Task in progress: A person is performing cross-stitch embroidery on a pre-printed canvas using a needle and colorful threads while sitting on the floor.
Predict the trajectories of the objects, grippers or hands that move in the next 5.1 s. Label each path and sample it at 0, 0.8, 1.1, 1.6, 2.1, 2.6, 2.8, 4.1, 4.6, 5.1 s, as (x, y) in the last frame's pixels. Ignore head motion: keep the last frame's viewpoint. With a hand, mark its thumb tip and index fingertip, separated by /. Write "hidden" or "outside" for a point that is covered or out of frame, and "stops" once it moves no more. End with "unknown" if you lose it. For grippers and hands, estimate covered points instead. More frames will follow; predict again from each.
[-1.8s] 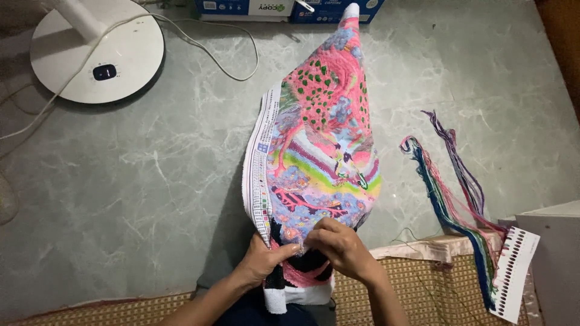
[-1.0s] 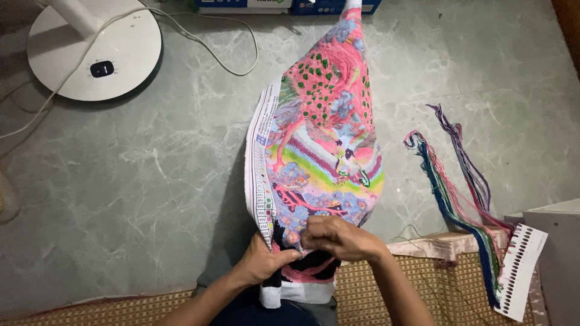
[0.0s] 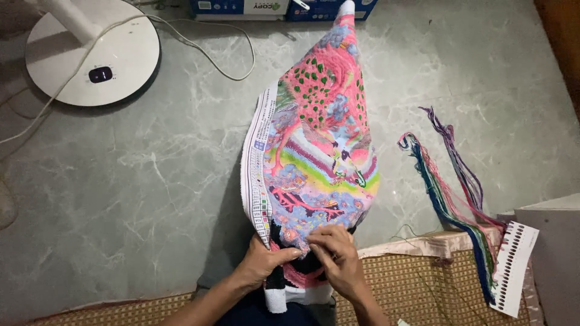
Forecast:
embroidery needle with pale thread: (306, 245) (296, 245) (306, 270) (304, 262) (303, 254) (301, 247) (306, 243) (302, 249) stops
left hand: (295, 254)/(292, 228) (288, 244)/(293, 232) (290, 240)/(293, 229) (286, 237)/(287, 229) (287, 239)/(288, 229) (289, 251)/(290, 231) stops
right hand: (309, 248)/(306, 243) (298, 257)/(298, 244) (310, 296)/(314, 302) unknown

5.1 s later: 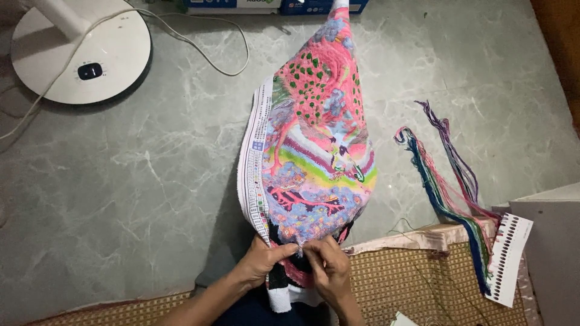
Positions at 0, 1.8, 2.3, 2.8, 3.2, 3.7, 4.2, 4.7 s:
embroidery needle with pale thread: (302, 247) hidden (339, 268) (310, 252) (308, 255) (307, 252) stops
left hand: (292, 250)/(293, 224) (301, 254)/(308, 237) (300, 261)/(303, 230) (299, 260)/(300, 232) (298, 260)/(300, 231) (299, 262)/(301, 234) (298, 254)/(300, 232) (297, 252)/(298, 233)

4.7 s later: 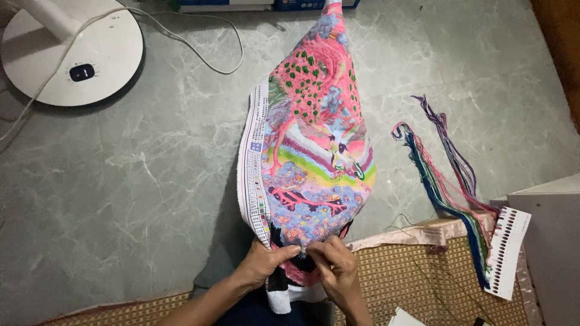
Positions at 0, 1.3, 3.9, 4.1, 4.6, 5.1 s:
left hand: (294, 252)/(295, 233) (296, 252)/(297, 227) (294, 262)/(300, 232) (295, 264)/(302, 245) stops

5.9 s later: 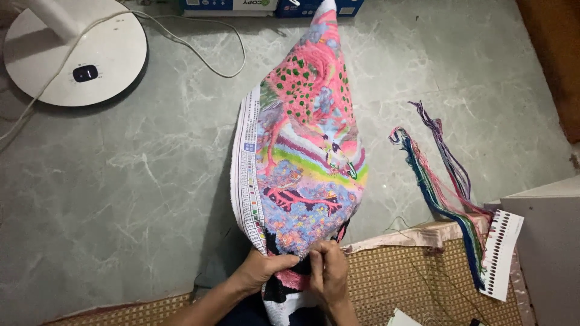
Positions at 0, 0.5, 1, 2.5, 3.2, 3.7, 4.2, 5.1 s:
right hand: (314, 253)/(313, 250) (306, 262)/(305, 251) (307, 262)/(304, 251) (309, 260)/(305, 250) (307, 262)/(303, 247) (313, 264)/(312, 254) (311, 266)/(307, 252) (307, 261)/(304, 252)

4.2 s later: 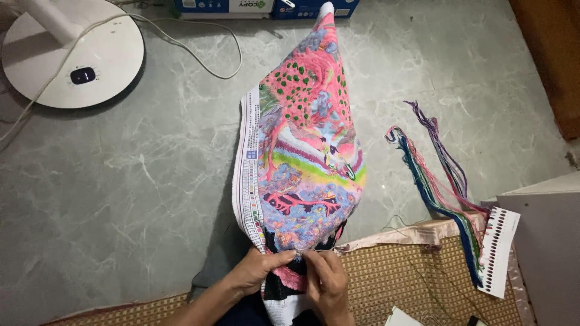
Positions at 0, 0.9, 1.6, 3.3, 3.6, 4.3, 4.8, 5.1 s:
embroidery needle with pale thread: (301, 254) (298, 253) (298, 253) hidden (447, 230) (299, 245) stops

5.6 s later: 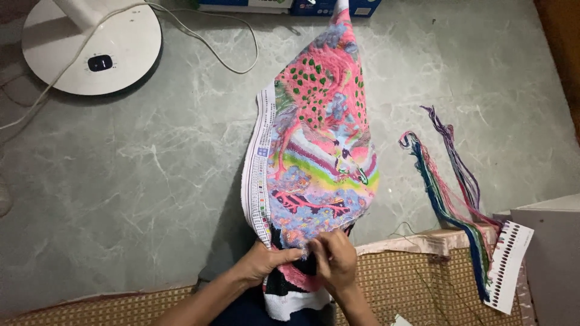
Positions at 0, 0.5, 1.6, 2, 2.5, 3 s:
embroidery needle with pale thread: (309, 244) (310, 256) (312, 255) (305, 268) (318, 257) (306, 256)
left hand: (297, 256)/(302, 230) (291, 265)/(300, 238) (289, 266)/(299, 240) (292, 263)/(300, 240) stops
right hand: (310, 241)/(314, 243) (316, 258)/(318, 261) (318, 259)/(323, 259) (304, 276)/(307, 278) (325, 267)/(320, 259) (312, 266)/(309, 252)

